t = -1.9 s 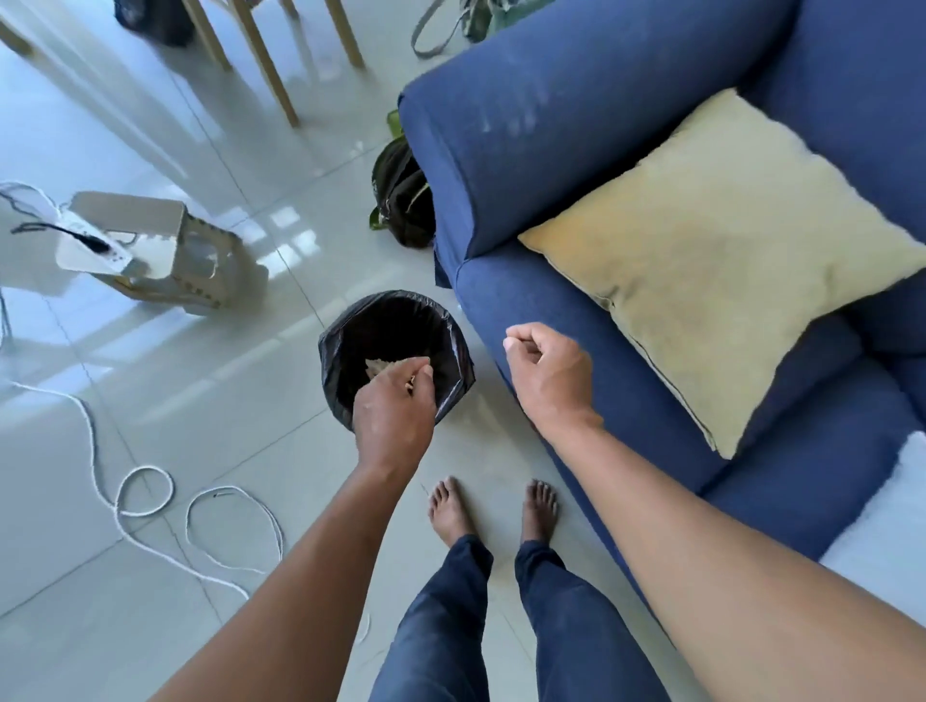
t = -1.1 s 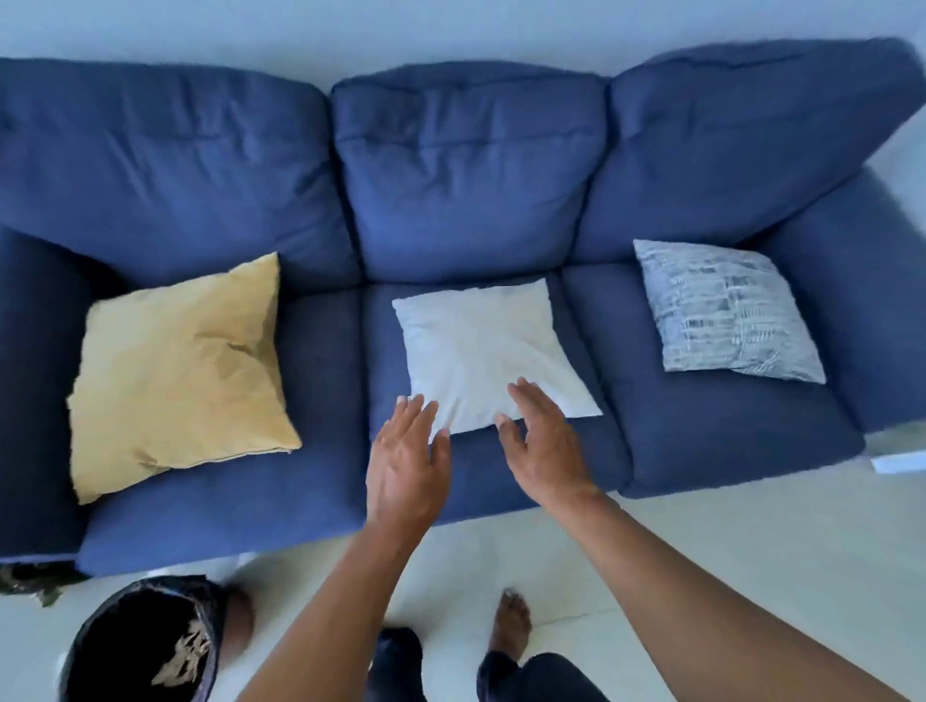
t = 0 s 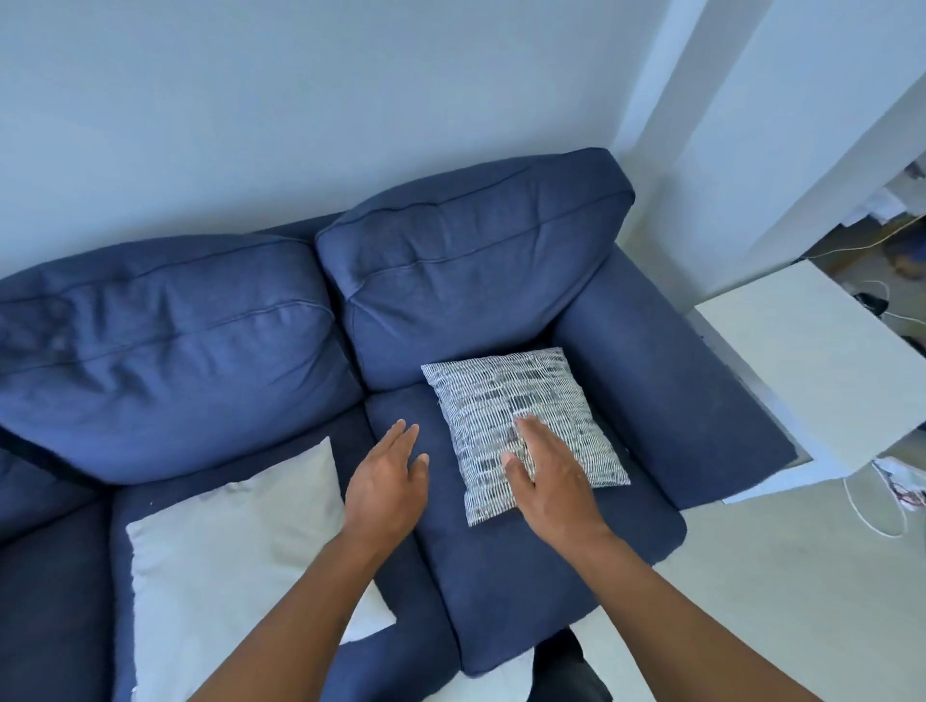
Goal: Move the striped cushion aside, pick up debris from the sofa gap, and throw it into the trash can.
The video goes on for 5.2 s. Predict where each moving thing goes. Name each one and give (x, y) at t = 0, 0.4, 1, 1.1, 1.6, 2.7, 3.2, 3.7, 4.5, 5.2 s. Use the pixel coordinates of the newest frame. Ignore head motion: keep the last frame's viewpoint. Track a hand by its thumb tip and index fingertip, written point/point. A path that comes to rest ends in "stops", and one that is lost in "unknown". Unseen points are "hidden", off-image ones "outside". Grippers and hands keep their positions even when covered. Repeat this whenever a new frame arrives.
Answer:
striped cushion: (518, 423) (518, 423) (518, 420) (518, 433) (533, 476) (536, 489) stops
crumpled paper scraps: hidden hidden hidden hidden hidden hidden hidden (511, 361) (545, 379) (578, 397)
left hand: (422, 451)/(412, 420) (493, 411)/(475, 401) (484, 406)/(457, 416) (488, 416)/(459, 427) (456, 419)/(436, 409) (451, 358)/(422, 353) unknown
right hand: (509, 450)/(520, 416) (543, 391)/(544, 369) (533, 362)/(555, 363) (535, 373)/(556, 372) (529, 388)/(542, 369) (470, 351)/(489, 335) unknown

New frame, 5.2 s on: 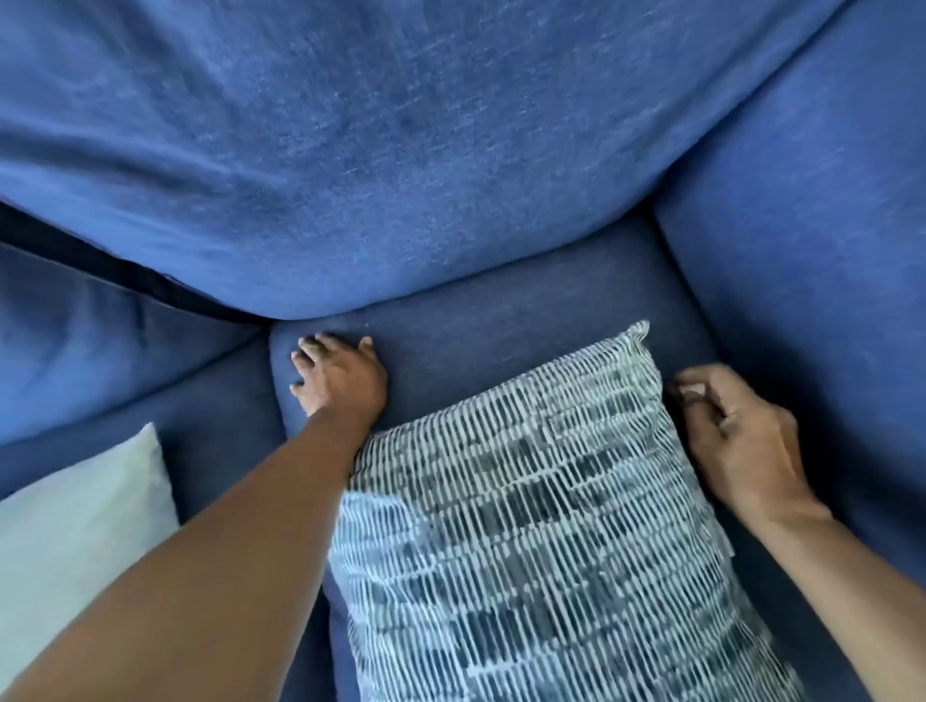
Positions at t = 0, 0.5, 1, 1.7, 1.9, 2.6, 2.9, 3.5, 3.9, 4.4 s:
crumpled paper scraps: (693, 389) hidden hidden (738, 426) (749, 461) (719, 414) (784, 424) (896, 611) (818, 574) hidden
left hand: (366, 343)/(318, 339) (390, 338)/(352, 325) (372, 329)/(376, 331) (363, 348)/(345, 341) (446, 341)/(461, 343) (525, 281)/(525, 319) (453, 304)/(435, 308) (775, 441)/(705, 341) (743, 400)/(706, 298) (705, 333)/(685, 302)
right hand: (692, 396)/(675, 375) (642, 348)/(637, 338) (633, 352)/(633, 345) (743, 427)/(722, 415) (753, 467)/(734, 447) (725, 413)/(706, 401) (788, 431)/(766, 414) (891, 616)/(883, 579) (810, 570)/(812, 555) (763, 459)/(752, 481)

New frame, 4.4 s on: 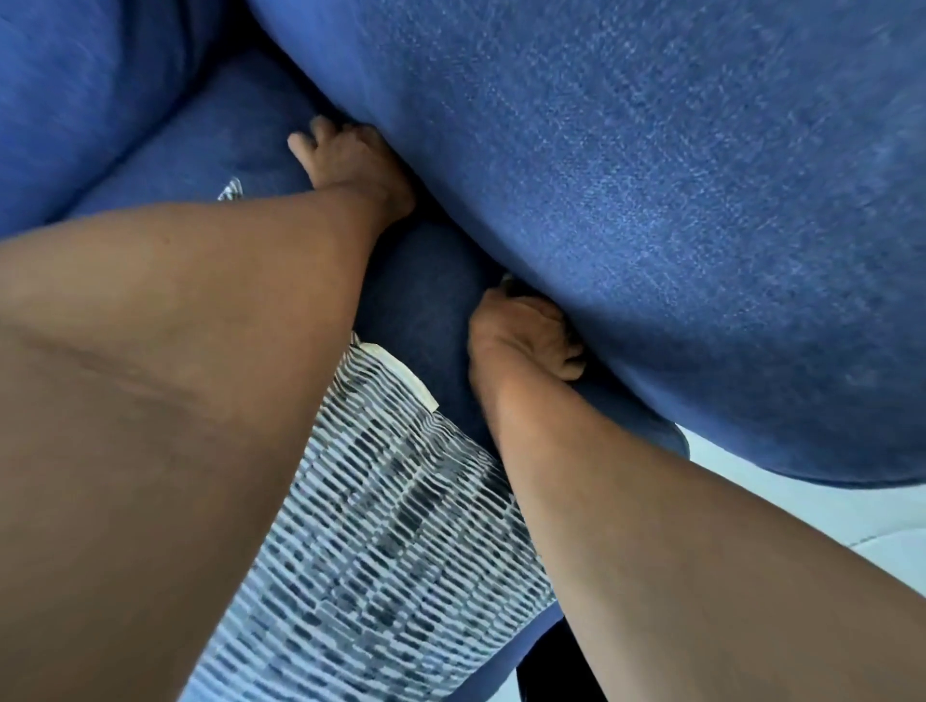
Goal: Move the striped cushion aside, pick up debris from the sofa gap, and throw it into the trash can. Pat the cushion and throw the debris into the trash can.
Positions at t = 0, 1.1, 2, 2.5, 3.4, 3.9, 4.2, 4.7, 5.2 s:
crumpled paper scraps: hidden (579, 423) hidden hidden hidden outside outside hidden hidden
crumpled paper wad: hidden (335, 243) hidden hidden hidden outside outside hidden hidden
left hand: (404, 170)/(377, 145) (341, 264)/(382, 239) unknown
right hand: (517, 282)/(529, 310) (558, 376)/(543, 343) unknown

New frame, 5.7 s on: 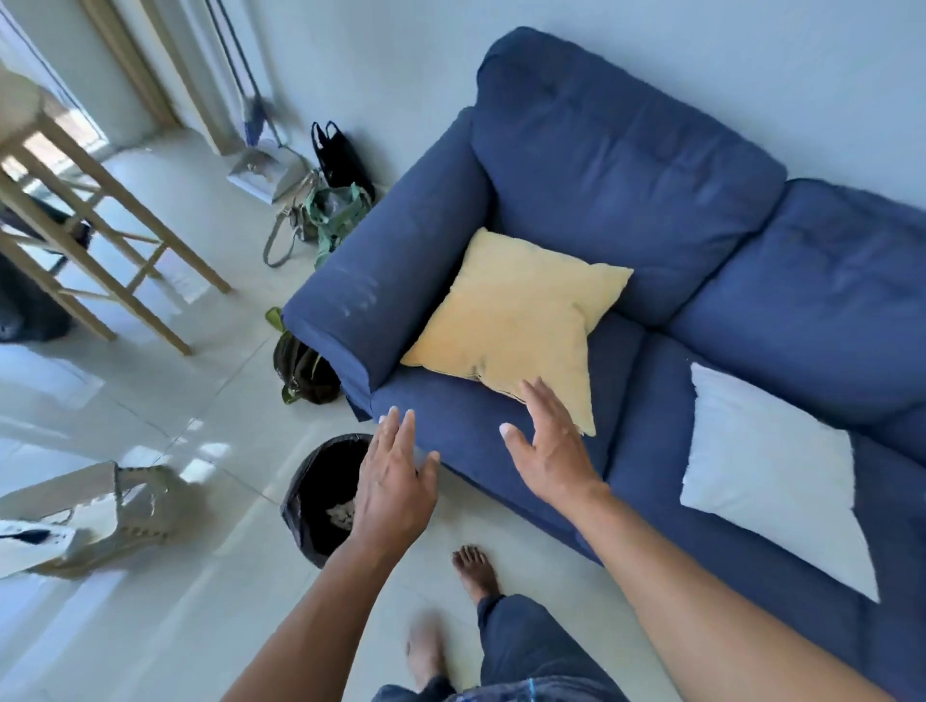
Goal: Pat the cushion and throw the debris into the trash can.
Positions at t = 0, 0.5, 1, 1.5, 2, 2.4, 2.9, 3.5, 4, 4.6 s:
yellow cushion: (518, 318) (518, 318) (518, 318) (523, 326) (592, 225) (573, 245) (566, 247) (541, 251) stops
left hand: (433, 449)/(407, 410) (509, 346)/(493, 312) (503, 273)/(489, 259) (509, 252)/(482, 277) (542, 202)/(535, 187) (545, 229)/(531, 216) (544, 218)/(522, 208) (621, 312)/(619, 314) (732, 419)/(724, 423) (723, 419)/(706, 425)
right hand: (508, 422)/(525, 377) (599, 378)/(625, 346) (574, 302)/(598, 298) (563, 303)/(580, 319) (631, 268)/(654, 256) (606, 278)/(624, 274) (621, 273)/(635, 274) (726, 349)/(729, 354) (848, 436)/(849, 439) (783, 439)/(810, 447)

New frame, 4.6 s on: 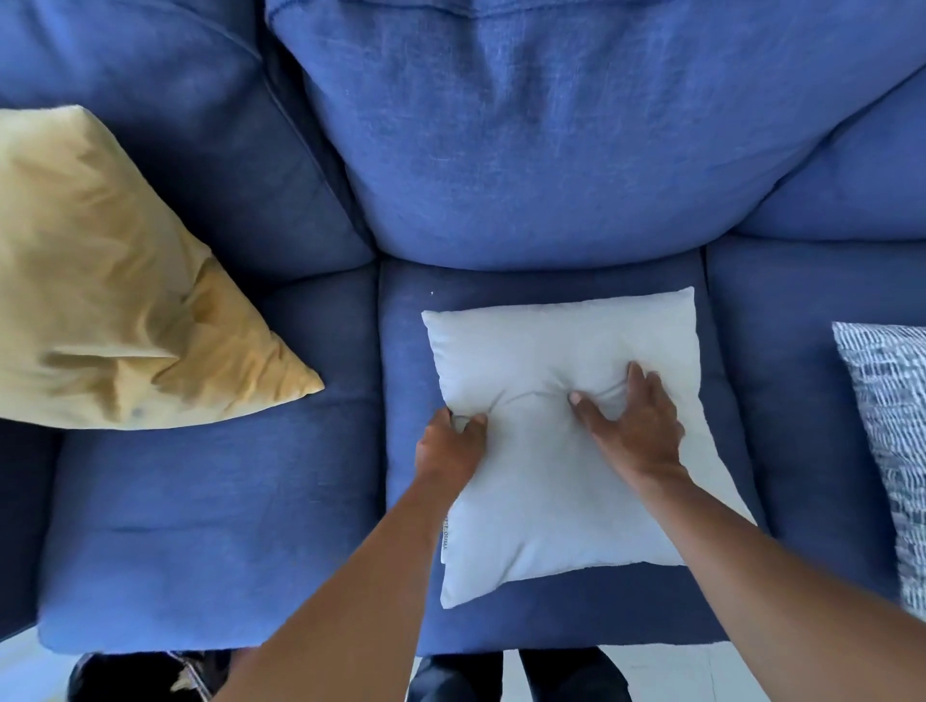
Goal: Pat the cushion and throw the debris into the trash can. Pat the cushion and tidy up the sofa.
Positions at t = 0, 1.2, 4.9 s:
left hand: (476, 415)/(465, 428) (428, 294)/(433, 300) outside
right hand: (578, 393)/(633, 364) (568, 395)/(626, 364) outside

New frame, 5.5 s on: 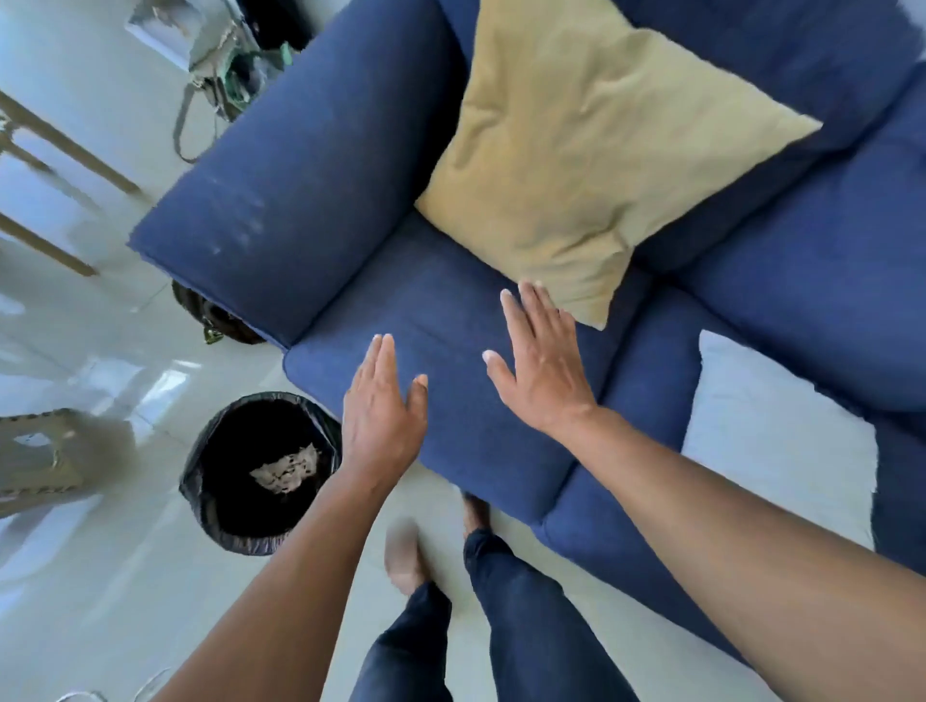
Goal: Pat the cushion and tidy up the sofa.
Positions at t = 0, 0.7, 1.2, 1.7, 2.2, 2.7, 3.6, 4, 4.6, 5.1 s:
white cushion: (781, 441) (781, 441) (776, 464) (904, 343) (840, 346) (814, 361) stops
left hand: (431, 376)/(395, 336) (777, 458)/(747, 416) (789, 419)/(715, 405) (851, 350)/(843, 317) (815, 360)/(792, 331) (860, 458)/(841, 422) outside outside outside outside
right hand: (506, 358)/(528, 302) (846, 513)/(889, 485) (866, 469)/(851, 491) outside outside outside outside outside outside outside

